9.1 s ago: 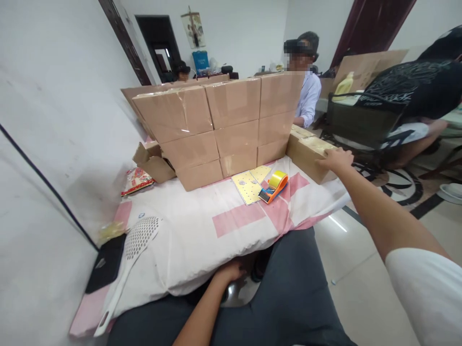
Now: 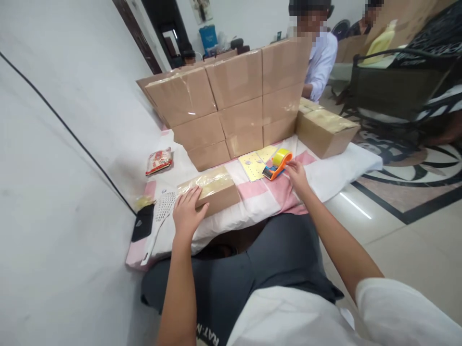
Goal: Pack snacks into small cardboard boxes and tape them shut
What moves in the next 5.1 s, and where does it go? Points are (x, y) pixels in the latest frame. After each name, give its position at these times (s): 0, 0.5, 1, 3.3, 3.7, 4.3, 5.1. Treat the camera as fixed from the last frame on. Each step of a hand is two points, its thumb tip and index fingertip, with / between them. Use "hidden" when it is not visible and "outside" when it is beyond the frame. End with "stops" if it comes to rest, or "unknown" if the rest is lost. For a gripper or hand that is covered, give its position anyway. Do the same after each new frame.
orange and blue tape dispenser with yellow roll: (278, 164) (274, 162) (276, 162) hidden (295, 170) (280, 169) (280, 170)
left hand: (205, 202)/(202, 188) (207, 203)/(202, 189) (210, 200)/(205, 188) (289, 192)/(287, 201) (257, 194)/(259, 197) (244, 189)/(231, 179) (188, 186)/(169, 176)
right hand: (284, 166)/(288, 163) (268, 158)/(269, 160) (269, 158)/(267, 158) unknown

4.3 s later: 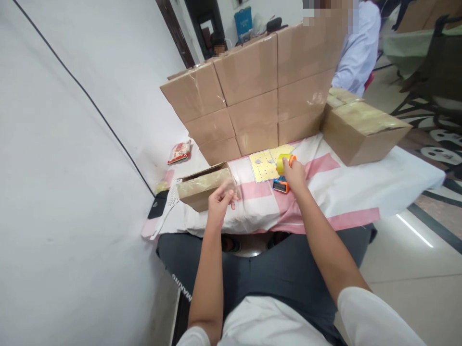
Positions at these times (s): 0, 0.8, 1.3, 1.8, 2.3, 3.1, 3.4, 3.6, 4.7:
left hand: (235, 190)/(229, 178) (190, 179)/(177, 168) (191, 184)/(183, 177) (192, 185)/(183, 179) (185, 179)/(179, 172) (187, 186)/(177, 174) (190, 189)/(178, 175) (191, 189)/(180, 174) (189, 178)/(175, 163)
right hand: (285, 157)/(287, 168) (293, 155)/(298, 159) (294, 155)/(299, 158) (296, 154)/(301, 157) (295, 154)/(299, 156) (217, 188)/(213, 167) (219, 194)/(215, 170) (221, 200)/(216, 178) (224, 195)/(221, 174)

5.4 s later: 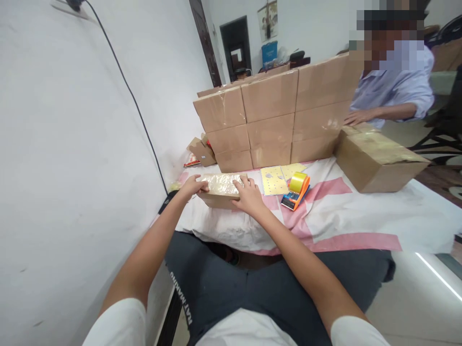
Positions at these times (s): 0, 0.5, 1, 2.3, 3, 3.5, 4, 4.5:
left hand: (209, 184)/(200, 176) (208, 186)/(197, 182) (209, 196)/(211, 186) (206, 201)/(206, 186) (198, 198)/(200, 188) (203, 193)/(205, 186) (202, 191)/(203, 182) (204, 201)/(203, 188)
right hand: (233, 201)/(233, 182) (232, 201)/(234, 183) (233, 201)/(233, 182) (232, 202)/(230, 183) (232, 201)/(231, 182) (232, 201)/(232, 182) (230, 199)/(240, 171) (236, 205)/(243, 178)

